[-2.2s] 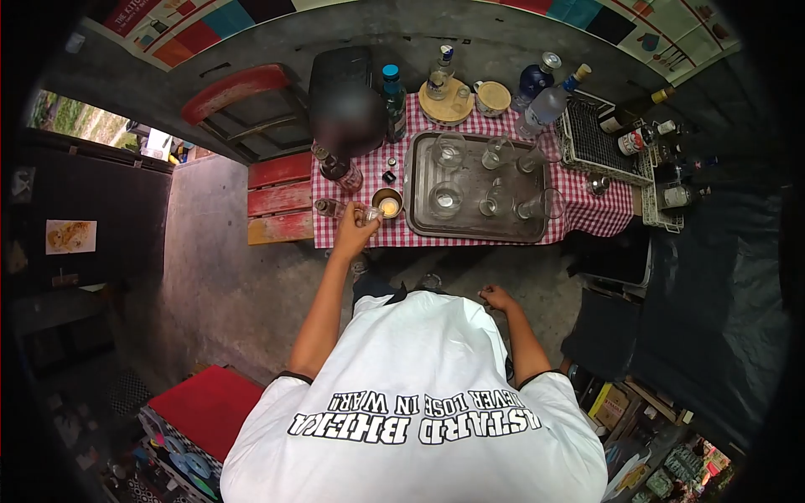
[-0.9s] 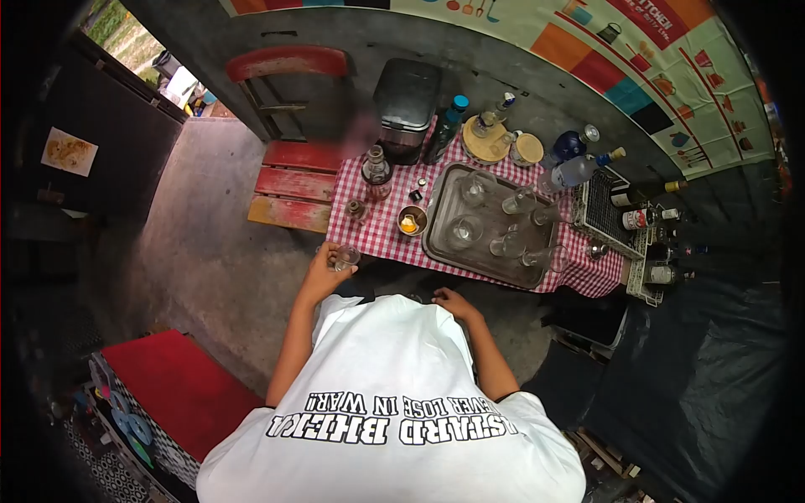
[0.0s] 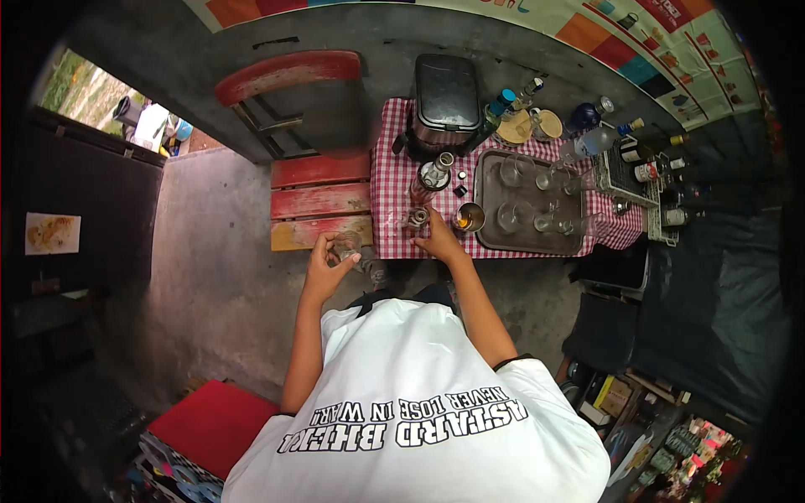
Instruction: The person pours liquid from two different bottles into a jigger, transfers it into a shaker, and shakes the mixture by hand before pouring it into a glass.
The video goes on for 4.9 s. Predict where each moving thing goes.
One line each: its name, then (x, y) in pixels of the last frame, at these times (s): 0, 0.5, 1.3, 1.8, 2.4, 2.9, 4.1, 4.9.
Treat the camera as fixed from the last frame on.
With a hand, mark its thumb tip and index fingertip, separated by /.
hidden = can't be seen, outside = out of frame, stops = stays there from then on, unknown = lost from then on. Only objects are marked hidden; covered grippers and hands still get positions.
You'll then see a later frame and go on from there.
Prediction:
clear shot glass (jigger): (346, 248) (341, 254) (372, 243) (470, 246) (540, 258) (565, 266) (541, 255) (525, 251)
small clear bottle of amber liquor: (418, 221) (417, 222) (452, 256) (565, 252) (607, 257) (616, 264) (604, 253) (590, 249)
left hand: (356, 257)/(342, 236) (351, 264)/(337, 242) (384, 253)/(367, 231) (480, 260)/(465, 234) (547, 277)/(538, 249) (569, 283)/(564, 257) (542, 278)/(539, 241) (528, 274)/(524, 235)
right hand: (413, 240)/(427, 204) (409, 231)/(417, 212) (445, 263)/(452, 240) (566, 255)/(538, 233) (588, 274)/(591, 245) (605, 276)/(616, 249) (608, 267)/(618, 237) (594, 260)/(604, 230)

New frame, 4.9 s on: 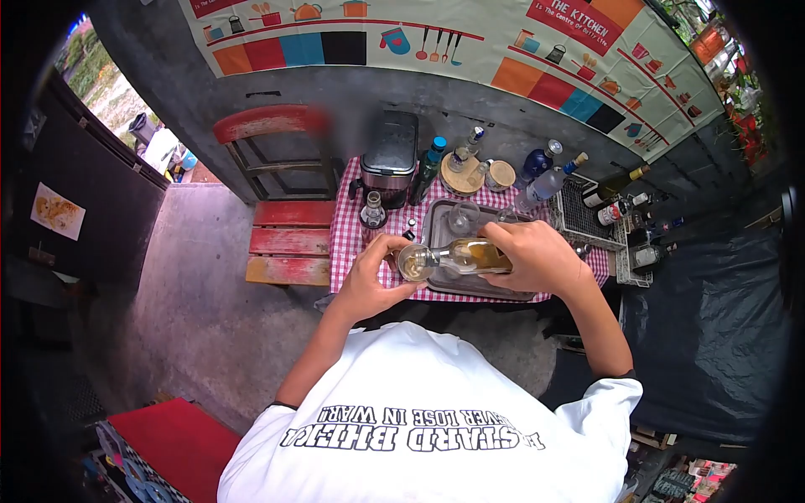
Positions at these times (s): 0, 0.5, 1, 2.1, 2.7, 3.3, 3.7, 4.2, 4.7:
clear shot glass (jigger): (414, 263) (416, 264) (413, 261) (298, 261) (287, 258) (302, 254) (304, 253) (307, 250) (311, 251)
small clear bottle of amber liquor: (472, 257) (471, 258) (468, 255) (357, 251) (331, 258) (336, 251) (335, 250) (341, 247) (346, 248)
left hand: (419, 285)/(411, 248) (421, 288)/(412, 250) (419, 285)/(410, 247) (310, 277)/(291, 248) (293, 277)/(284, 246) (301, 276)/(299, 240) (301, 275)/(300, 239) (306, 270)/(304, 237) (310, 269)/(308, 235)
right hand: (489, 274)/(493, 241) (490, 278)/(497, 243) (487, 274)/(493, 242) (357, 273)/(363, 247) (346, 282)/(341, 249) (367, 276)/(358, 238) (365, 274)/(362, 242) (372, 273)/(370, 238) (376, 274)/(376, 241)

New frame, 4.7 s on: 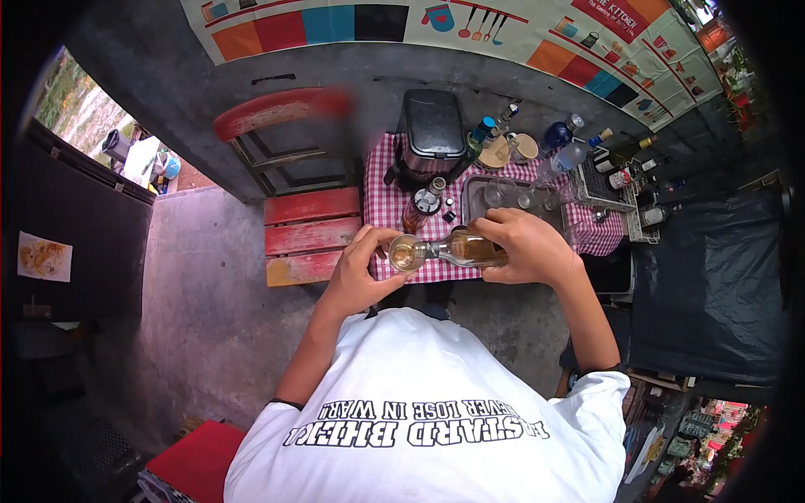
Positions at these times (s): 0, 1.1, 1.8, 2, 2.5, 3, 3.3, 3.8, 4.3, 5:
clear shot glass (jigger): (406, 254) (364, 263) (362, 267) (369, 270) (409, 270) (459, 265) (466, 259) (458, 249) (470, 233) (440, 274)
small clear bottle of amber liquor: (469, 249) (418, 251) (416, 239) stops
left hand: (408, 274)/(400, 236) (373, 281)/(358, 251) (372, 284)/(355, 255) (379, 285)/(360, 258) (422, 283)/(403, 260) (470, 276)/(453, 258) (478, 264)/(460, 249) (469, 253)/(450, 244) (479, 239)/(461, 223) (449, 279)/(430, 268)
right hand: (488, 269)/(485, 235) (421, 271)/(418, 248) (410, 251)/(413, 230) (413, 252)/(418, 228) (445, 286)/(445, 261) (495, 330)/(495, 319) (497, 323)/(494, 328) (505, 319)/(498, 326) (502, 319)/(495, 327) (498, 317)/(496, 316)

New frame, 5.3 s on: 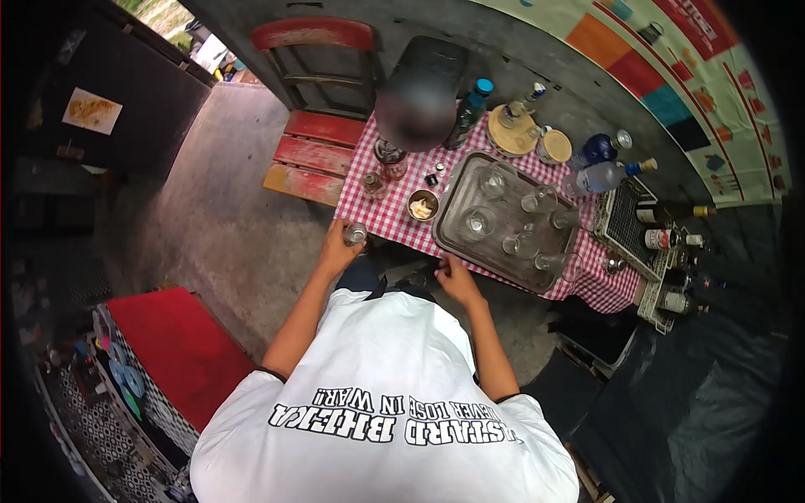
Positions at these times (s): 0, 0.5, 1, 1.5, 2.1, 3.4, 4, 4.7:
clear shot glass (jigger): (355, 234) (342, 211) (351, 197) (360, 183) (370, 173) (410, 192) stops
steel cocktail shaker cup: (423, 205) (421, 205) (418, 215) (397, 227) (404, 223) (467, 250) (443, 259) (423, 250)
left hand: (363, 243)/(349, 224) (346, 220)/(339, 200) (352, 207)/(352, 186) (359, 194)/(359, 174) (367, 183)/(370, 163) (416, 201)/(406, 183) (422, 237)/(432, 240) (426, 225)/(437, 236)
right hand: (435, 274)/(440, 256) (412, 223)/(426, 181) (406, 229)/(428, 199) (383, 240)/(412, 208) (389, 237)/(419, 204) (458, 271)/(471, 229) (443, 282)/(451, 237) (457, 281)/(476, 249)

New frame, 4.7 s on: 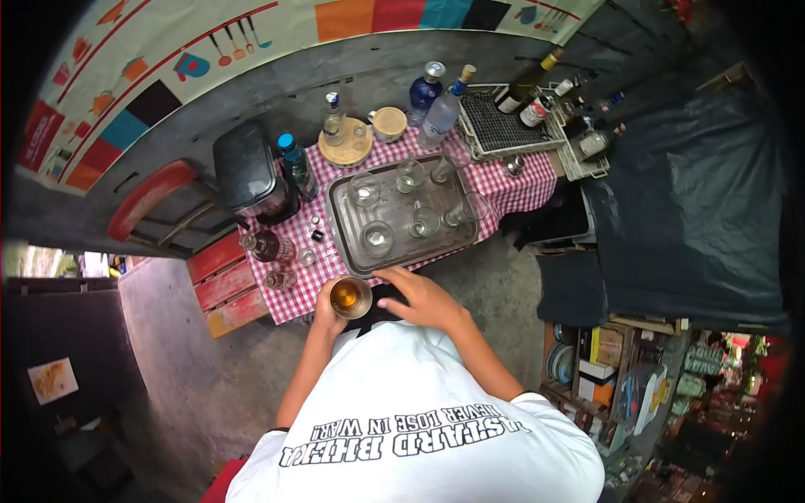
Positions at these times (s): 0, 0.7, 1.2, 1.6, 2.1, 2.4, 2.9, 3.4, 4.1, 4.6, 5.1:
steel cocktail shaker cup: (350, 298) (407, 236) (480, 234) (496, 232) (517, 210) (514, 218) (513, 223) (467, 231) (410, 242) (414, 223) (460, 226)
domed steel shaker lid: (513, 165) (513, 165) (515, 166) (518, 172) (566, 188) (561, 202) (523, 209) (488, 215) (438, 225) (445, 196) (487, 192)
left hand: (335, 279)/(350, 280) (384, 224)/(400, 219) (460, 226)/(473, 217) (472, 226)/(483, 216) (504, 195)/(515, 193) (502, 201)/(512, 199) (481, 215)/(488, 210) (436, 222)/(447, 215) (384, 227)/(399, 222) (407, 231)/(403, 207) (479, 257)/(459, 199)
right hand: (383, 307)/(377, 272) (532, 193)/(526, 177) (515, 172)/(513, 155) (520, 170)/(520, 162) (572, 191)/(568, 174) (567, 208)/(560, 187) (547, 230)/(532, 190) (505, 240)/(488, 196) (446, 259)/(426, 206) (449, 236)/(431, 171) (496, 232)/(465, 175)

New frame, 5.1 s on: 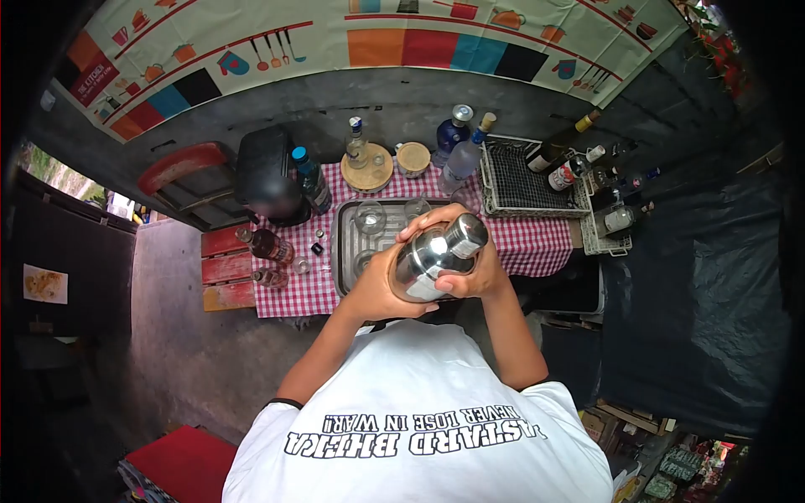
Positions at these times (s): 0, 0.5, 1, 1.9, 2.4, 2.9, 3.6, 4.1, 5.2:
steel cocktail shaker cup: (414, 273) (489, 266) (514, 263) (506, 255) (503, 270) (502, 277) (516, 261) (541, 256) (553, 252)
domed steel shaker lid: (452, 245) (502, 232) (525, 232) (515, 221) (515, 232) (508, 262) (535, 238) (554, 244) (575, 228)
left hand: (433, 309)/(430, 247) (496, 297)/(490, 256) (526, 286)/(508, 246) (523, 273)/(486, 236) (523, 287)/(506, 236) (502, 297)/(482, 242) (530, 288)/(519, 243) (542, 282)/(525, 232) (552, 278)/(531, 210)
right hand: (438, 288)/(425, 222) (508, 268)/(488, 206) (536, 270)/(510, 222) (520, 276)/(532, 180) (520, 239)/(506, 221) (495, 300)/(539, 248) (534, 241)/(520, 230) (552, 275)/(582, 224) (564, 268)/(600, 207)

